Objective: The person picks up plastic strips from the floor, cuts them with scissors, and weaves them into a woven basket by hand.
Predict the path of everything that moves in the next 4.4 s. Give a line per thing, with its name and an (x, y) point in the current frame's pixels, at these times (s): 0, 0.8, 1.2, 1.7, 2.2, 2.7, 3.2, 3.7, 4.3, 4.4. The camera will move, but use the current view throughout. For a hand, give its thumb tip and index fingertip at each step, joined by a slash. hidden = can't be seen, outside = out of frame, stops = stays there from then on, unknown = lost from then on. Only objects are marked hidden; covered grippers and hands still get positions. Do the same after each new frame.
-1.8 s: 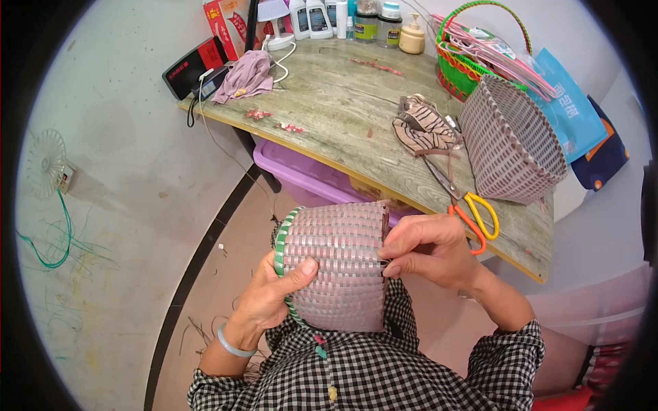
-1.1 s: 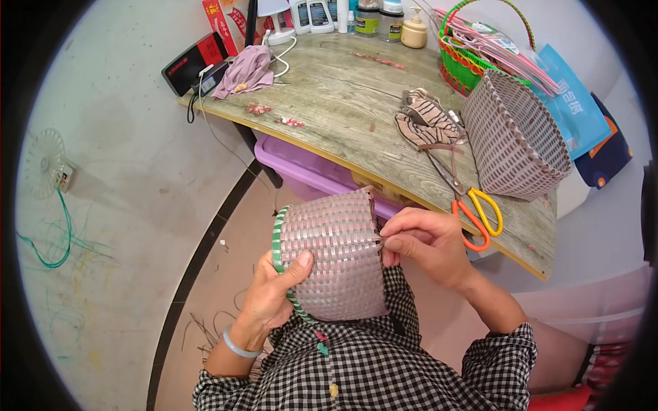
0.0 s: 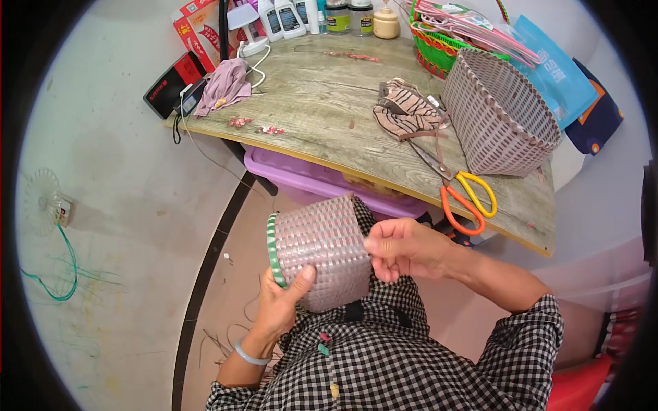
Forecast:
pink woven basket with green rim: (321, 253) (332, 266) (327, 266) (328, 266) (317, 256) (307, 248) (298, 237) (299, 247) stops
short pinkish-brown plastic strip: (419, 134) (419, 134) (419, 134) (419, 134) (419, 134) (391, 95) (361, 240) (361, 254) (361, 257) (359, 259)
left hand: (310, 269)/(312, 252) (308, 258)/(318, 250) (318, 266)/(321, 253) (275, 276)/(315, 267) (285, 254)/(301, 238) (287, 249)/(295, 232) (295, 269)/(297, 246) (287, 270)/(297, 254) stops
right hand: (369, 242)/(374, 252) (364, 244)/(367, 248) (365, 254)/(365, 253) (374, 274)/(385, 270) (419, 171)/(421, 167) (396, 93)/(388, 80) (364, 237)/(363, 242) (364, 252)/(364, 257) stops

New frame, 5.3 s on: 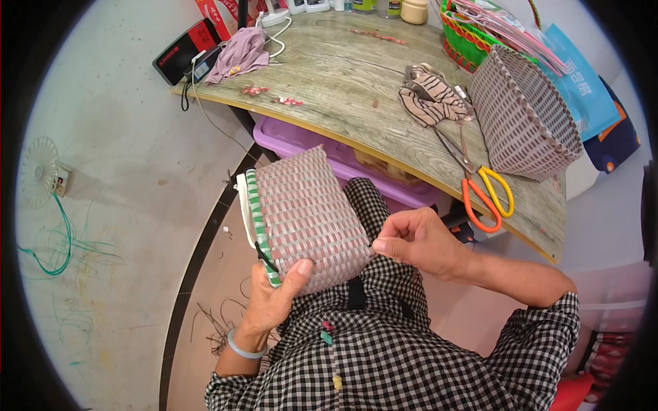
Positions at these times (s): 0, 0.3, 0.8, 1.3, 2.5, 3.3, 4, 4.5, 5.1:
pink woven basket with green rim: (306, 221) (306, 216) (305, 216) (318, 225) (325, 236) (333, 261) (322, 246) (327, 265) (327, 263)
short pinkish-brown plastic strip: (373, 250) (375, 251) (376, 253) (377, 252) (383, 254) (372, 253) (356, 250) hidden hidden
left hand: (306, 262)/(313, 248) (308, 266)/(313, 252) (308, 269)/(314, 257) (315, 261)/(321, 251) (310, 254)/(320, 243) (311, 247)/(321, 241) (321, 244)/(332, 237) (337, 255)/(348, 258) (335, 253)/(346, 257)
right hand: (375, 247)/(383, 255) (378, 245)/(385, 255) (378, 251)/(386, 258) (377, 250)/(385, 256) (388, 249)/(389, 261) (378, 258)/(385, 253) (366, 252)/(369, 243) (360, 278)/(363, 269) (356, 271)/(358, 263)

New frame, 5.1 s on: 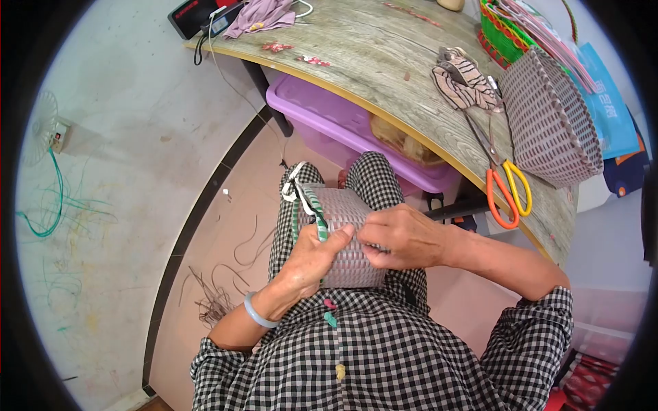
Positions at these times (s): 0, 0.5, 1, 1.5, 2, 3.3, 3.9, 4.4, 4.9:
pink woven basket with green rim: (341, 236) (334, 235) (322, 235) (324, 237) (319, 232) (323, 228) stops
short pinkish-brown plastic strip: hidden (408, 236) (389, 225) (386, 219) (374, 221) (380, 213) (379, 213) (382, 206) (382, 205)
left hand: (352, 226)/(362, 232) (320, 220)/(331, 220) (298, 199)/(313, 201) (298, 203)/(316, 202) (292, 196)/(311, 196) (305, 216)/(318, 210) (310, 221)/(323, 216) stops
right hand: (372, 248)/(375, 240) (412, 210)/(400, 204) (428, 260)/(407, 250) (384, 248)/(402, 236) (386, 222)/(388, 223) (382, 214)/(380, 222) (375, 224)/(380, 234) (382, 216)/(386, 221) (381, 214)/(388, 222)

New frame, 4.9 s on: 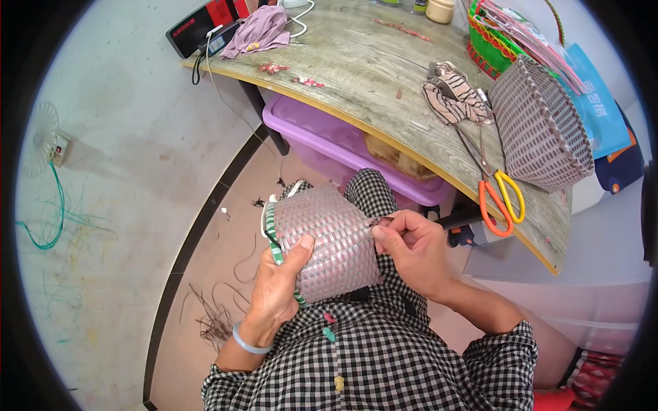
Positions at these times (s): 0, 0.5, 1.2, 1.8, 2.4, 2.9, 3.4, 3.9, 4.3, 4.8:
pink woven basket with green rim: (322, 244) (323, 233) (335, 229) (336, 231) (335, 233) (335, 239) (340, 240) (336, 247) (335, 243) (350, 247)
short pinkish-brown plastic strip: (377, 222) (385, 214) (402, 212) (407, 226) (401, 233) (400, 237) (403, 244) (400, 252) (401, 260) (404, 292)
left hand: (308, 239)/(321, 233) (312, 232)/(324, 223) (321, 235)/(333, 220) (315, 236)/(326, 225) (316, 236)/(328, 226) (315, 245)/(328, 233) (322, 243)/(335, 233) (317, 250)/(329, 242) (321, 258)/(333, 249) (346, 283)/(350, 267)
right hand: (377, 231)/(383, 238) (384, 227)/(391, 234) (396, 230)/(409, 233) (413, 249)/(415, 242) (405, 254)/(411, 245) (407, 253)/(405, 228) (409, 254)/(404, 237) (407, 265)/(404, 250) (411, 250)/(407, 259) (402, 283)/(414, 288)

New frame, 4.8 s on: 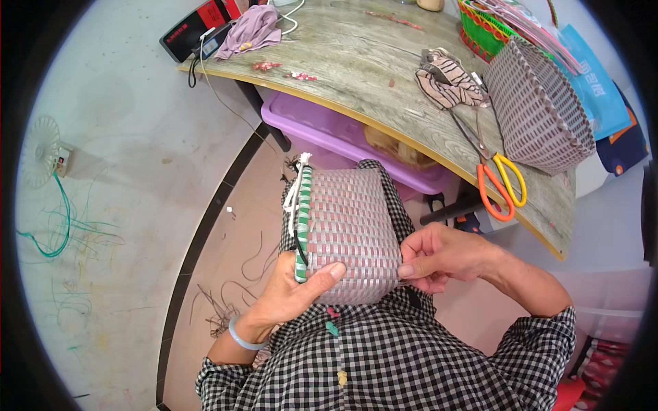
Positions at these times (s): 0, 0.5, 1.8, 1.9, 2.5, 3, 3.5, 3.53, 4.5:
pink woven basket with green rim: (345, 235) (339, 226) (340, 244) (339, 234) (336, 230) (335, 218) (337, 226) (337, 226) (344, 226)
short pinkish-brown plastic strip: (403, 279) (398, 265) (392, 244) (392, 237) (397, 237) (399, 231) (398, 245) (399, 245) (400, 254)
left hand: (342, 272)/(347, 256) (326, 256)/(333, 249) (320, 237)/(333, 230) (319, 233)/(332, 224) (320, 234)/(333, 224) (318, 231)/(330, 219) (313, 240)/(328, 226) (314, 240)/(328, 227) (331, 246)/(341, 236)
right hand: (401, 271)/(413, 275) (400, 251)/(413, 260) (390, 249)/(391, 240) (394, 244)/(394, 233) (399, 245)/(401, 233) (398, 241)/(398, 221) (405, 246)/(403, 239) (406, 247)/(404, 240) (404, 266)/(422, 254)

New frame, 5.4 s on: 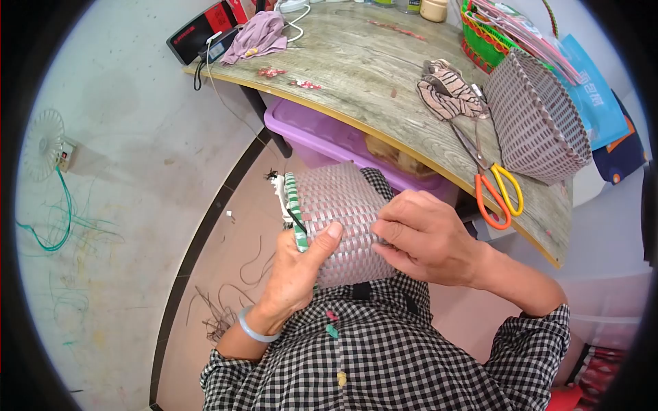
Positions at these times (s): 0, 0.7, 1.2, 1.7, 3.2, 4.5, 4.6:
pink woven basket with green rim: (339, 224) (344, 234) (359, 238) (328, 207) (336, 225) (327, 238) (327, 240)
left hand: (338, 226)/(349, 223) (348, 234)/(359, 237) (348, 241)/(359, 240) (315, 224)/(320, 205) (344, 303)/(343, 274) (289, 231)/(297, 222) (288, 232)/(297, 222)
right hand: (382, 249)/(384, 231) (385, 257)/(400, 245) (406, 189)/(395, 175) (409, 191)/(378, 183) (370, 224)/(371, 158) (473, 117)/(478, 108) (474, 115)/(477, 106)

